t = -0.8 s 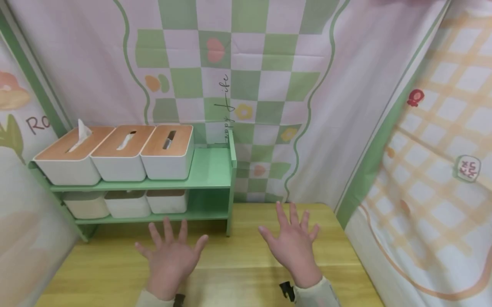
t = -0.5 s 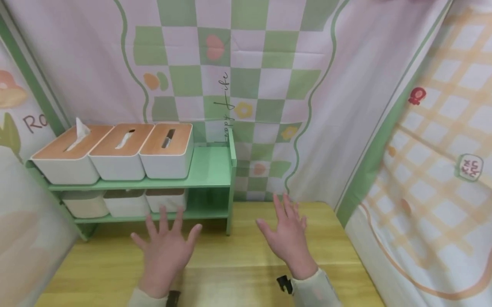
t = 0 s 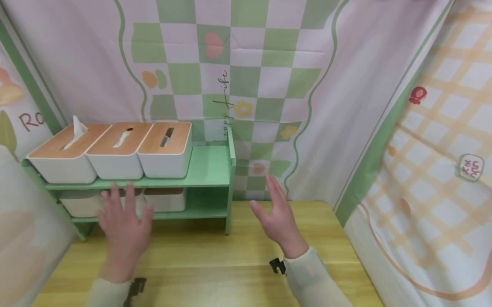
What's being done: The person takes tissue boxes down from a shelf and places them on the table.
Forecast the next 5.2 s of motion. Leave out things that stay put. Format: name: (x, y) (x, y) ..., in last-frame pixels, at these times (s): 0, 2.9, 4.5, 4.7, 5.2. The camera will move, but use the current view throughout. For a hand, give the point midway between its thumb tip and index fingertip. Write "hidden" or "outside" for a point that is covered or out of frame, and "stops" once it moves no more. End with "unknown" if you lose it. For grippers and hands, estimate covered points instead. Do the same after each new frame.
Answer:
green two-tier shelf: (143, 183) (141, 185) (155, 184) (158, 184) (170, 183)
white tissue box with wooden lid: (166, 148) (166, 148) (180, 150) (183, 150) (193, 150)
right hand: (269, 187) (241, 154) (256, 154) (259, 155) (269, 155)

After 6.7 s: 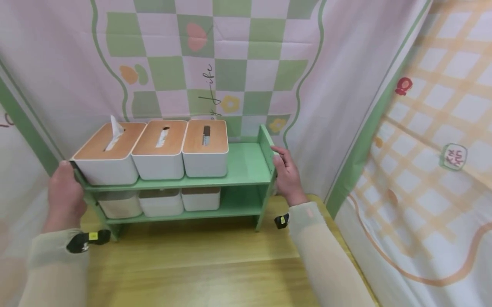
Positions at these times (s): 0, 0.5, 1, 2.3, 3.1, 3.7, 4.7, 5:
white tissue box with wooden lid: (206, 148) (213, 146) stops
left hand: (83, 167) (93, 164) (95, 161) (95, 146) stops
right hand: (283, 151) (291, 150) (293, 149) (294, 149) (294, 149) (294, 149) (290, 145) (280, 142)

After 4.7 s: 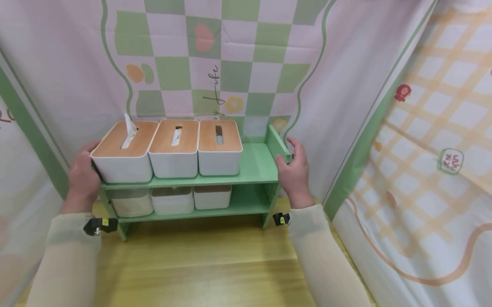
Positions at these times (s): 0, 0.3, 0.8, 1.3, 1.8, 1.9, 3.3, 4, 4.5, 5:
white tissue box with wooden lid: (220, 147) (220, 147) (220, 147) (220, 147) (221, 149) (222, 149) (232, 158) (233, 160) stops
right hand: (293, 146) (284, 142) (256, 143) (232, 152) (233, 153) (233, 154) (242, 166) (244, 167) (245, 168) (249, 170)

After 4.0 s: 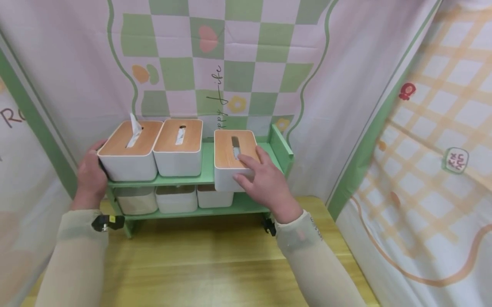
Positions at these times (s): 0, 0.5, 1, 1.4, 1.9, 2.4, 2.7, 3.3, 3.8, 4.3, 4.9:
white tissue box with wooden lid: (236, 159) (237, 161) (238, 161) (239, 163) (239, 163) (239, 163) (239, 164) (240, 165) (241, 165) (242, 166) (244, 169)
right hand: (247, 166) (248, 167) (252, 169) (254, 169) (274, 168) (272, 163) stops

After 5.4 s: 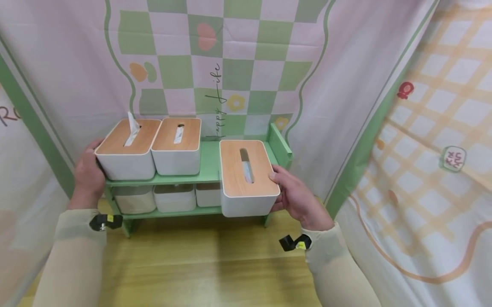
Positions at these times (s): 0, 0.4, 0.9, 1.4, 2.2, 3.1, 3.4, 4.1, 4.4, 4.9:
white tissue box with wooden lid: (248, 176) (252, 184) (258, 193) (263, 202) (274, 215) (278, 237) (280, 243) (281, 253) (283, 255) (288, 256)
right hand: (278, 168) (283, 175) (289, 187) (294, 196) (304, 209) (307, 232) (308, 237) (309, 247) (311, 250) (316, 252)

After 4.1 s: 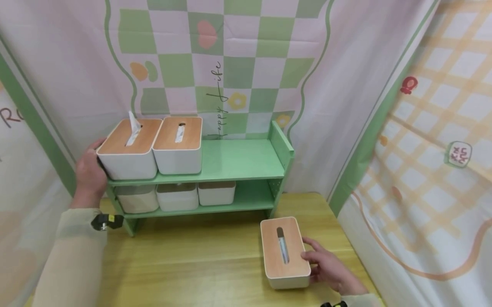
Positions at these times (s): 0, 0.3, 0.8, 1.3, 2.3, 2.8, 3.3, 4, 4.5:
white tissue box with wooden lid: (284, 252) (286, 253) (291, 254) (294, 254) (293, 254) (294, 253) (295, 253) (310, 248) (321, 242)
right hand: (312, 245) (314, 248) (319, 250) (321, 250) (299, 258) (294, 263) (294, 264) (310, 257) (321, 251)

